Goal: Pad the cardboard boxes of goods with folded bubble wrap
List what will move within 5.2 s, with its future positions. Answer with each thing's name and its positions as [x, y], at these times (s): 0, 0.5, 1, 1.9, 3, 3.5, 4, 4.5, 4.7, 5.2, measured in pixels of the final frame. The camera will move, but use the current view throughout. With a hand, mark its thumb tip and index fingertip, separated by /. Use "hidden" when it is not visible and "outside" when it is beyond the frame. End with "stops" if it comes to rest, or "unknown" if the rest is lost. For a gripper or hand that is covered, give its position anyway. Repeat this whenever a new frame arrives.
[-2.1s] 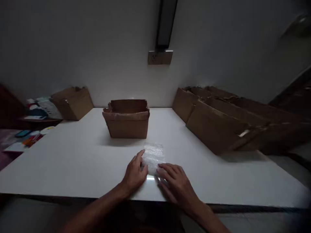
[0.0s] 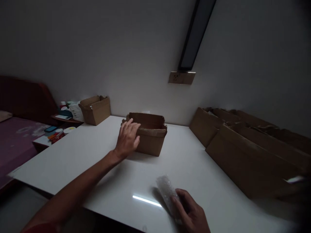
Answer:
cardboard box with red snack packets: [146, 135] [147, 163] [144, 168] [140, 164] [101, 147] [66, 128] [71, 122] [71, 126] stops
cardboard box with white and purple packs: [250, 163] [250, 163] [250, 163] [250, 163] [250, 163] [250, 163] [250, 163] [250, 163] [250, 163] [270, 169]
small bubble wrap piece: [168, 194] [169, 180] [171, 156] [136, 153] [100, 138] [64, 124] [70, 117] hidden hidden hidden
left hand: [137, 136]/[141, 129] [129, 175]/[138, 177] [119, 180]/[128, 179] [106, 172]/[102, 158] [84, 162]/[80, 152] [63, 145]/[51, 138] [71, 143]/[65, 136] [77, 153]/[71, 145] [97, 164]/[97, 156] [141, 178]/[143, 166]

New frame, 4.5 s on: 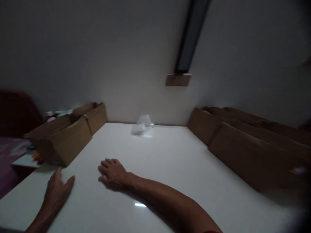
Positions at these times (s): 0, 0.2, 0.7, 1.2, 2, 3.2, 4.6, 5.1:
cardboard box with white and purple packs: [253, 161] [253, 161] [304, 172] [288, 206] [191, 167] [180, 153] stops
wide bubble wrap sheet: [138, 129] [138, 129] [138, 129] [138, 129] [138, 129] [136, 128] [137, 204] [169, 200]
left hand: [75, 173]/[66, 164] [101, 183]/[98, 172] [154, 192]/[153, 177] [148, 187]/[142, 166] [158, 177]/[153, 160] [130, 124]/[129, 124] [123, 205]/[124, 188] [152, 193]/[160, 180]
right hand: [99, 179]/[101, 173] [125, 190]/[126, 184] [257, 144]/[267, 149] [230, 171]/[234, 181] [196, 181]/[191, 173] [192, 171]/[190, 164] [158, 181]/[151, 170] [209, 207]/[200, 192]

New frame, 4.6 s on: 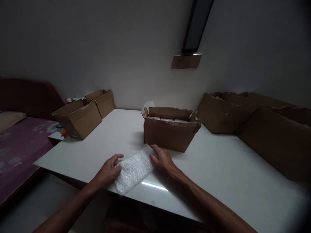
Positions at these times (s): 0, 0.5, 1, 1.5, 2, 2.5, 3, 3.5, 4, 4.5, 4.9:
wide bubble wrap sheet: [135, 170] [160, 169] [154, 169] [152, 168] [156, 167] [154, 167] [155, 167] [162, 172] [171, 118] [171, 115] [169, 120]
left hand: [121, 166]/[124, 156] [145, 161]/[153, 153] [141, 174]/[145, 160] [134, 157]/[140, 155] [133, 173]/[138, 168] [139, 180]/[144, 163] [137, 162]/[136, 163] [138, 167]/[145, 160] [140, 116]/[148, 115] [149, 114]/[153, 116] [149, 119]/[153, 121]
right hand: [152, 155]/[148, 146] [191, 175]/[187, 165] [169, 180]/[164, 165] [173, 163]/[168, 162] [181, 185]/[174, 177] [171, 190]/[164, 169] [173, 166]/[177, 169] [180, 172]/[182, 152] [203, 119]/[199, 113] [187, 115]/[182, 117] [188, 121]/[185, 122]

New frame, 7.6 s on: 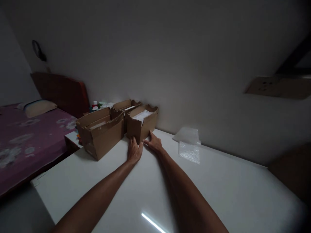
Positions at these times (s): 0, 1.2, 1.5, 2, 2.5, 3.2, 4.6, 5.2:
cardboard box with white and blue snack bags: [294, 175] outside outside outside outside [147, 198] [213, 203] [237, 199]
narrow bubble wrap strip: [190, 152] [190, 152] [190, 152] [190, 152] [190, 152] [192, 155] outside hidden
left hand: [141, 142]/[134, 136] outside outside outside/[187, 216] outside/[166, 221] [135, 195]/[127, 177] [180, 211]/[168, 188] [188, 198]/[179, 179]
right hand: [143, 140]/[149, 130] outside outside unknown

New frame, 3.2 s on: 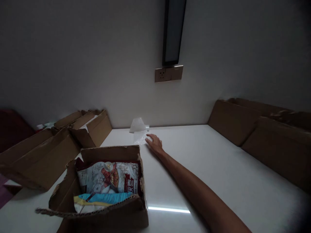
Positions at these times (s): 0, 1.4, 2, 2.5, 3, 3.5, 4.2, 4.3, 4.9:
cardboard box with white and blue snack bags: [102, 191] [139, 163] [151, 154] [145, 145] stops
narrow bubble wrap strip: [140, 138] [202, 232] outside outside [200, 221] [193, 230] [187, 230] outside outside
left hand: [93, 195]/[85, 184] [125, 184]/[117, 173] [135, 172]/[128, 161] [131, 172]/[125, 160] outside/[164, 216] outside/[182, 232] outside/[166, 201] outside/[176, 230] outside
right hand: [146, 139]/[146, 135] [222, 230]/[211, 217] [171, 167]/[169, 162] [195, 193]/[188, 181] outside outside outside outside outside

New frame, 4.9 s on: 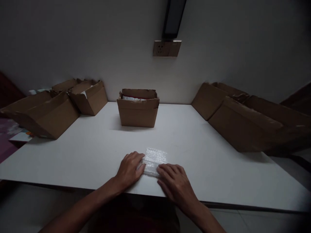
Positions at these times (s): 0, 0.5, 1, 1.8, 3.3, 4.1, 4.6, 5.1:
cardboard box with white and blue snack bags: [138, 109] [138, 109] [138, 109] [134, 126] [152, 126] [106, 125] [68, 119] [64, 119]
narrow bubble wrap strip: [155, 162] [154, 167] [153, 166] [180, 148] hidden hidden hidden hidden
left hand: [143, 166]/[146, 159] [146, 162]/[149, 154] [147, 161]/[153, 149] [124, 132]/[129, 134] [133, 135]/[128, 121] [93, 143]/[82, 133] [73, 138]/[58, 132] [73, 142]/[63, 137]
right hand: [163, 177]/[156, 171] [161, 166]/[160, 159] [159, 167]/[156, 162] [190, 151]/[189, 147] [166, 140]/[167, 137] [124, 128]/[125, 124] [89, 122]/[91, 113] [87, 133]/[88, 124]

